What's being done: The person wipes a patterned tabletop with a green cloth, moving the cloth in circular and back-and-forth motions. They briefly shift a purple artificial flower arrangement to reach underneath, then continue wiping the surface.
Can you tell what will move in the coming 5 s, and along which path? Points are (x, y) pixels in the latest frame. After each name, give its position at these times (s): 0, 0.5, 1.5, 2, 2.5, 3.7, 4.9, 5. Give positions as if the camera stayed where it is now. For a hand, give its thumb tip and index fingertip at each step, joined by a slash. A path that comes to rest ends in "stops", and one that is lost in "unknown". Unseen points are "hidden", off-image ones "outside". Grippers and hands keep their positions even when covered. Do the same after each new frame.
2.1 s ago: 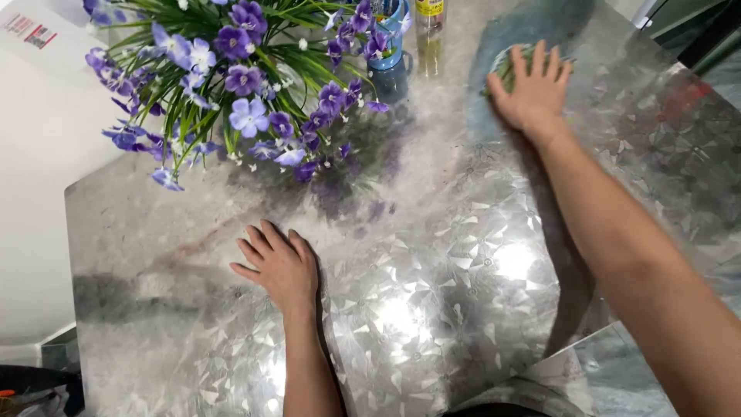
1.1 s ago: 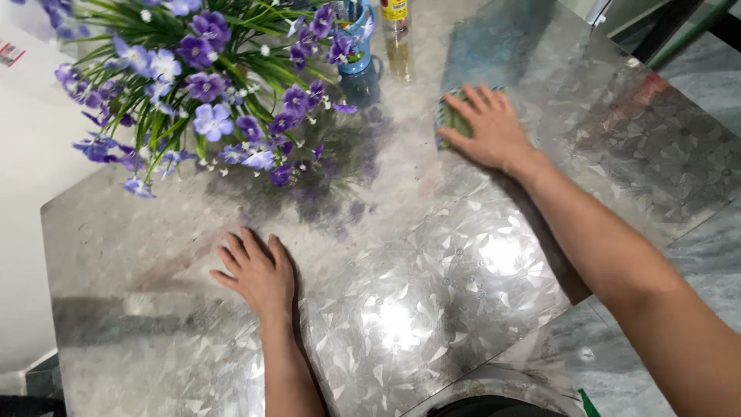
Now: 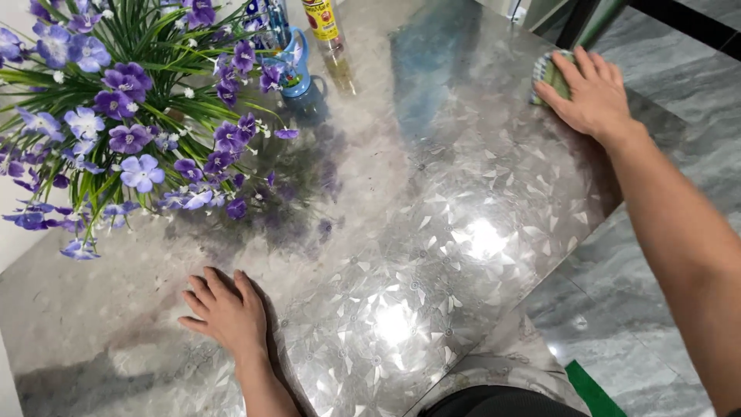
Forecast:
green cloth with checkered trim: (564, 79) (635, 118) (480, 33) (532, 114) (571, 172) (427, 110) (401, 167) (382, 148)
right hand: (540, 90)/(558, 55) (608, 132)/(627, 94) (452, 40)/(469, 9) (509, 132)/(514, 90) (545, 200)/(547, 150) (400, 127)/(405, 88) (379, 189)/(372, 146) (360, 170)/(357, 128)

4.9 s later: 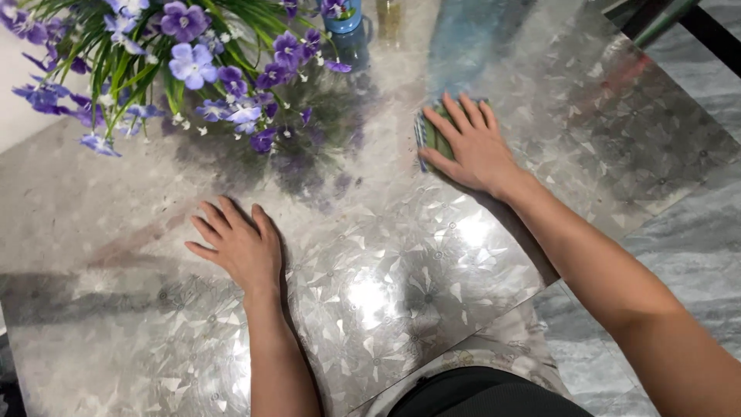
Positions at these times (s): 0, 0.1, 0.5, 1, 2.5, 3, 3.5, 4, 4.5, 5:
green cloth with checkered trim: (449, 137) (434, 114) (412, 85) (453, 217) (419, 106) (371, 196) (308, 129) (365, 85) (394, 135) (374, 189)
left hand: (258, 207)/(222, 196) (257, 209)/(221, 198) (254, 210)/(222, 200) (249, 208)/(214, 200) (231, 222)/(194, 215) stops
right hand: (422, 153)/(425, 110) (406, 131)/(412, 88) (387, 97)/(392, 61) (435, 247)/(420, 200) (388, 117)/(399, 79) (339, 215)/(340, 170) (276, 145)/(279, 103) (335, 97)/(345, 58) (363, 150)/(371, 109) (341, 208)/(345, 163)

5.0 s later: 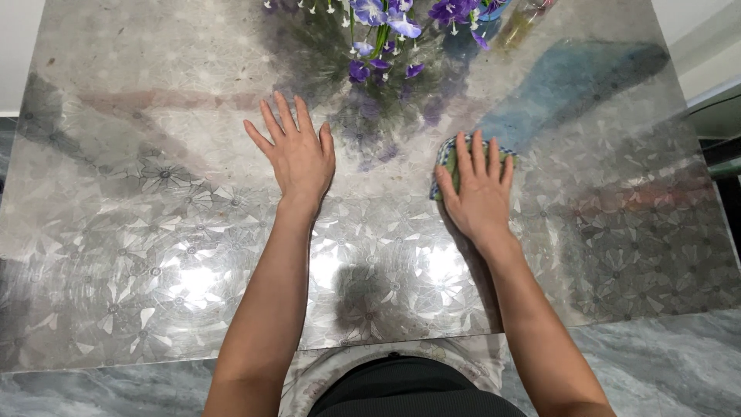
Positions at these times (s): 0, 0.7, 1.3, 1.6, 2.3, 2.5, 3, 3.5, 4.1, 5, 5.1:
green cloth with checkered trim: (470, 169) (392, 140) (392, 127) (398, 131) (319, 115) (297, 133) (338, 171) (295, 84) (246, 112) (295, 116) (290, 105)
left hand: (326, 126)/(298, 100) (326, 127)/(297, 101) (326, 123)/(300, 97) (398, 137)/(390, 107) (342, 120)/(325, 89) (323, 138)/(302, 106) (371, 177)/(360, 142) (328, 85)/(308, 53) (279, 114)/(255, 84) (335, 119)/(318, 88) (330, 107)/(311, 75)
right hand: (437, 168)/(459, 134) (355, 145)/(367, 103) (395, 109)/(402, 83) (456, 99)/(448, 82) (403, 118)/(414, 95) (385, 131)/(407, 96) (384, 132)/(405, 97) (386, 134)/(407, 97) (382, 133)/(404, 98) stops

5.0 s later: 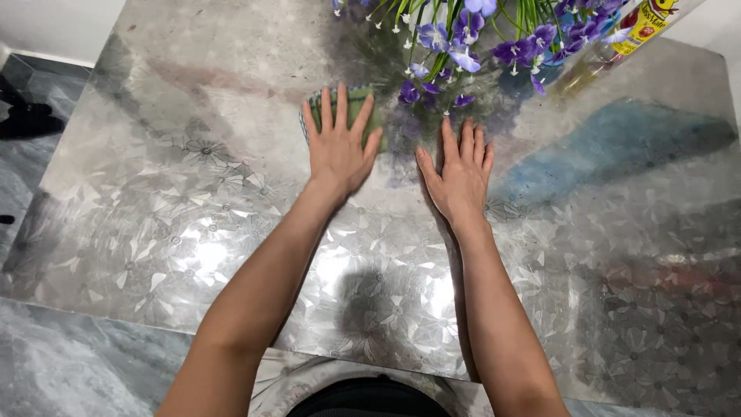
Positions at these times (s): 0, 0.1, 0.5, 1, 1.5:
green cloth with checkered trim: (342, 120) (339, 109) (286, 59) (235, 96) (279, 157)
left hand: (379, 130)/(369, 98) (376, 118)/(365, 85) (321, 61)/(304, 31) (268, 99)/(244, 69) (315, 162)/(299, 128)

